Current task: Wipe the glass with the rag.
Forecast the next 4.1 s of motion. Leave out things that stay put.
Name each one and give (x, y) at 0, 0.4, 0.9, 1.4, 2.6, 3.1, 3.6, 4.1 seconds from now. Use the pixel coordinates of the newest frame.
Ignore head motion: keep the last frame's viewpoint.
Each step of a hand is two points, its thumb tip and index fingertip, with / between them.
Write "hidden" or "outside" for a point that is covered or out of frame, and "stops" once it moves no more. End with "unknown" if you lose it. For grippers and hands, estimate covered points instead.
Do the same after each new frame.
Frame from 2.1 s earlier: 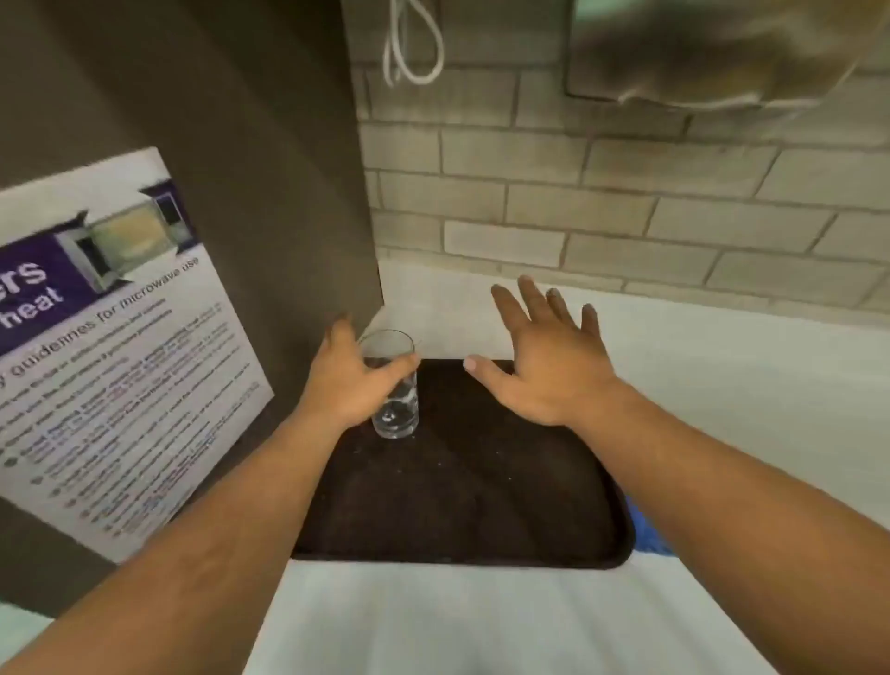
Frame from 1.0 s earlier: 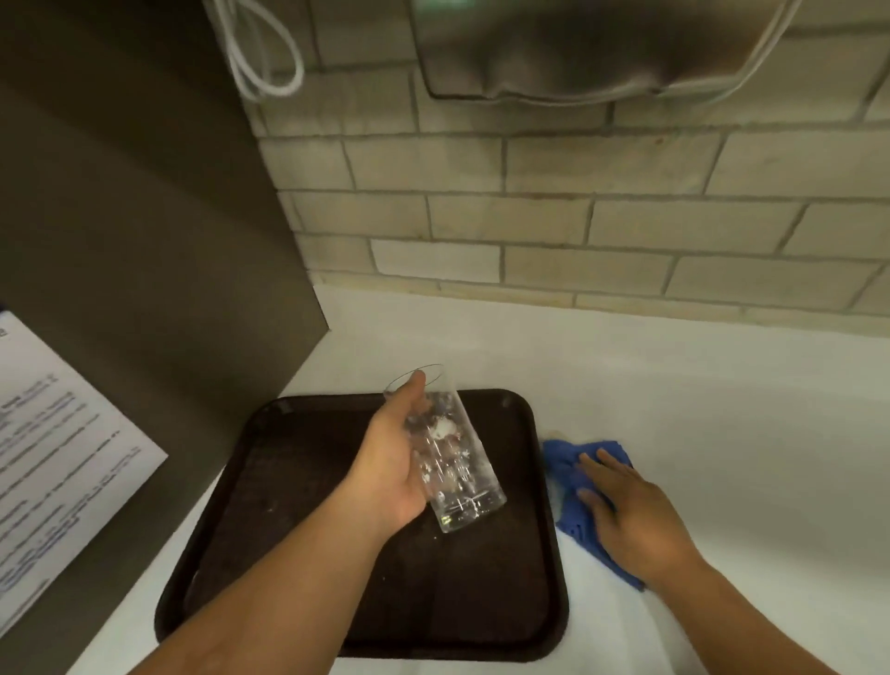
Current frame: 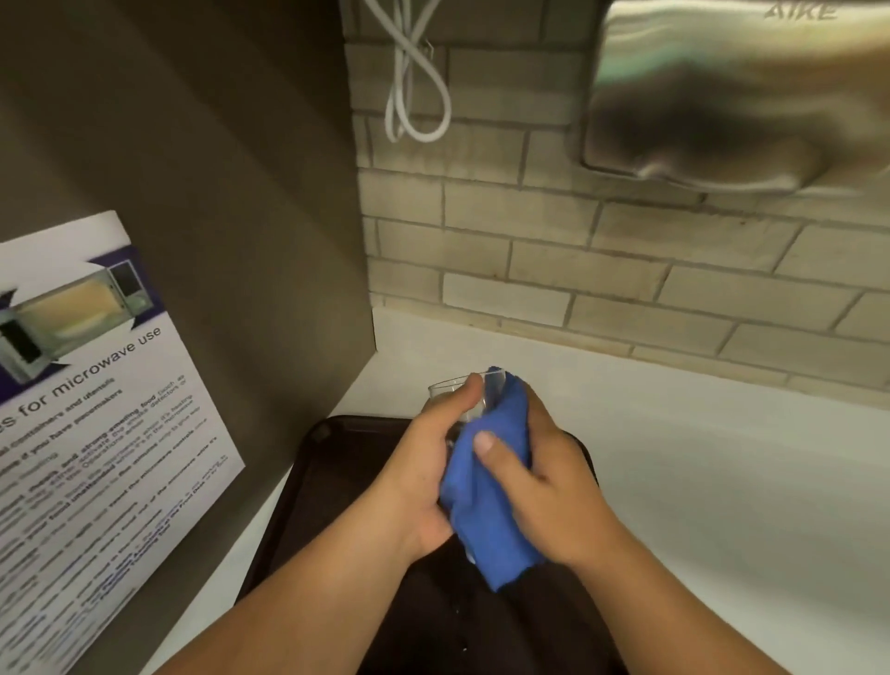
clear drinking glass: (458, 429) (468, 432) (464, 424) (454, 449) (461, 447) (471, 447) (468, 445) (462, 428)
blue rag: (485, 487) (497, 508) (503, 482) (505, 445) (515, 456) (522, 437) (513, 424) (522, 457)
left hand: (479, 381)/(517, 411) (479, 366)/(520, 412) (476, 369)/(521, 404) (476, 348)/(521, 386) (467, 347)/(497, 391) (461, 348)/(508, 393) (471, 353)/(515, 383) (442, 337)/(493, 388)
right hand: (480, 432)/(476, 398) (472, 451)/(477, 397) (482, 412)/(472, 381) (500, 371)/(478, 364) (499, 373)/(478, 371) (519, 368)/(491, 386) (511, 363)/(487, 372) (505, 390)/(481, 411)

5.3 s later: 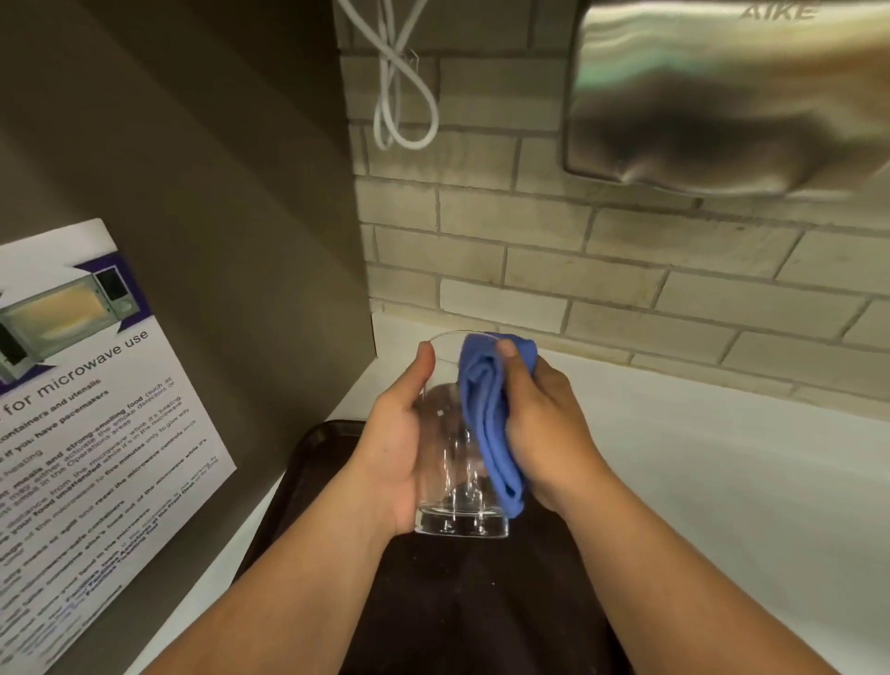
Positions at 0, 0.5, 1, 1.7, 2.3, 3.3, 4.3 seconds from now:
clear drinking glass: (456, 437) (448, 450) (450, 418) (466, 440) (452, 434) (448, 451) (448, 454)
blue rag: (489, 418) (481, 432) (493, 472) (497, 421) (482, 424) (474, 423) (476, 444)
left hand: (442, 344)/(493, 390) (443, 345)/(497, 386) (427, 332)/(477, 388) (454, 348)/(498, 395) (435, 343)/(500, 380) (448, 355)/(508, 381) (437, 355)/(476, 396)
right hand: (500, 348)/(473, 363) (487, 359)/(481, 348) (483, 403)/(464, 419) (506, 346)/(477, 387) (494, 343)/(471, 351) (481, 337)/(468, 342) (493, 364)/(482, 367)

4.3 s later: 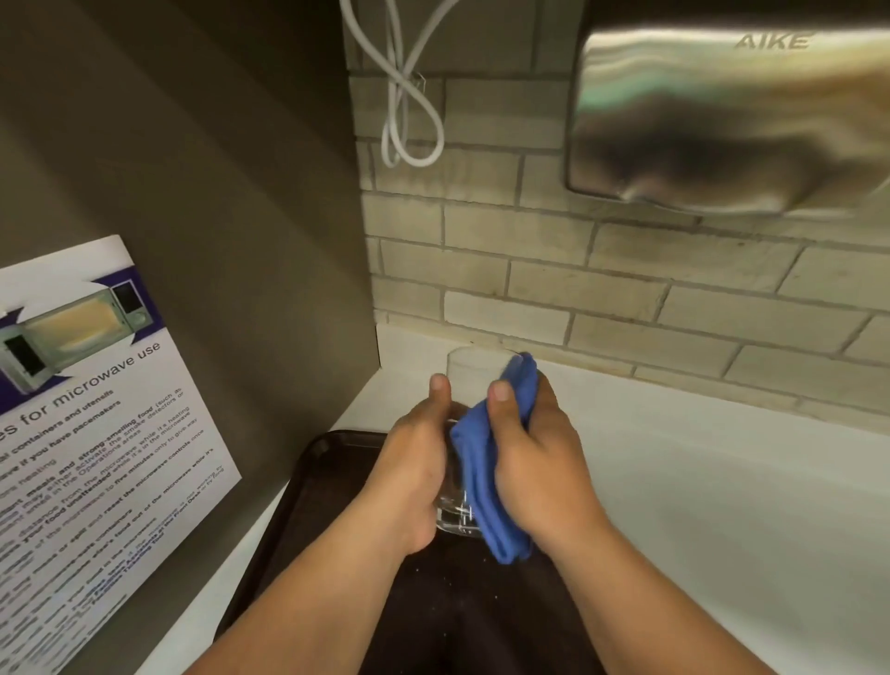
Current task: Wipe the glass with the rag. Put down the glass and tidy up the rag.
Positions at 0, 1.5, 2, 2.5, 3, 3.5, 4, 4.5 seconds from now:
clear drinking glass: (452, 466) (457, 415) (457, 388) (383, 511) (400, 522) stops
blue rag: (480, 457) (458, 512) (499, 484) (538, 522) (535, 514) (700, 496) (745, 623) (679, 596)
left hand: (442, 368)/(480, 408) (431, 367)/(477, 415) (490, 401)/(463, 361) (416, 543)/(383, 481) (571, 443)/(609, 405) (706, 417)/(701, 425) outside outside/(659, 533)
right hand: (497, 377)/(486, 380) (450, 444)/(477, 386) (512, 389)/(464, 418) (581, 397)/(508, 459) (566, 363)/(533, 409) (777, 469)/(784, 479) outside (682, 619)/(674, 538)

